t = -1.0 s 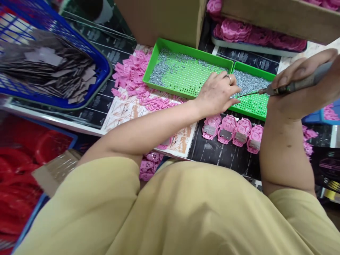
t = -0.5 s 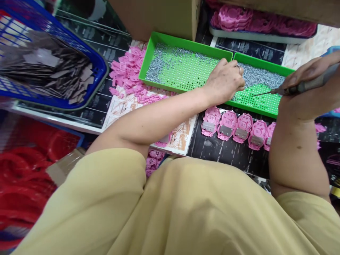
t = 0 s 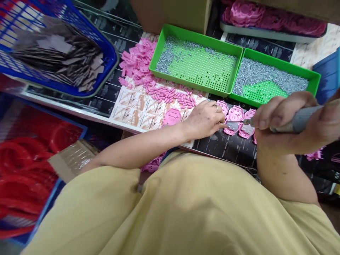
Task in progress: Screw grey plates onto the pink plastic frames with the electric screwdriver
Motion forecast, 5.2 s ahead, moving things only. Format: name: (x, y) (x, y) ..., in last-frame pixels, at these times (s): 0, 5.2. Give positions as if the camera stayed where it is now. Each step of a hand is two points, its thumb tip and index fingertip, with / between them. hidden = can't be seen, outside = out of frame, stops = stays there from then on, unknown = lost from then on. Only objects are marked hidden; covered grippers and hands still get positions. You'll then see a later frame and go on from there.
grey electric screwdriver: (297, 120) (279, 113)
left hand: (226, 125)/(218, 123) (218, 130)/(216, 122)
right hand: (337, 106)/(284, 129) (251, 111)/(269, 80)

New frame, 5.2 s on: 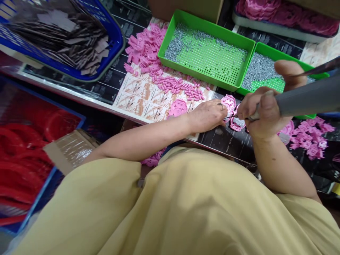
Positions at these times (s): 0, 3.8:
grey electric screwdriver: (300, 101) (289, 93)
left hand: (223, 125)/(222, 117) (222, 129)/(228, 119)
right hand: (270, 98)/(292, 66) (274, 79)/(249, 102)

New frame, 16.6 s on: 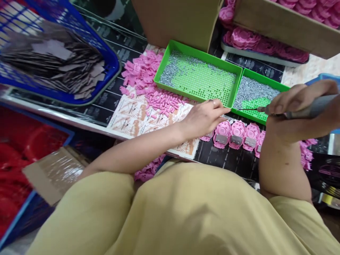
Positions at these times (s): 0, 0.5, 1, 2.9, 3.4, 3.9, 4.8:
grey electric screwdriver: (311, 109) (333, 101) hidden (250, 146) (236, 141) (246, 164) (244, 158)
left hand: (224, 117)/(228, 110) (248, 104)/(244, 105) (243, 103)/(238, 106) (196, 133)/(193, 132) (206, 139)/(203, 138) (209, 142)/(206, 139) (205, 138)/(205, 139)
right hand: outside/(295, 110) outside/(304, 102) unknown

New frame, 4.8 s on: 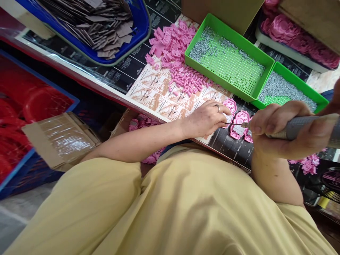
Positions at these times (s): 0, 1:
grey electric screwdriver: (303, 128) (323, 114)
left hand: (226, 123)/(224, 125) (222, 125)/(229, 120)
right hand: (317, 121)/(279, 139) (338, 97)/(317, 94)

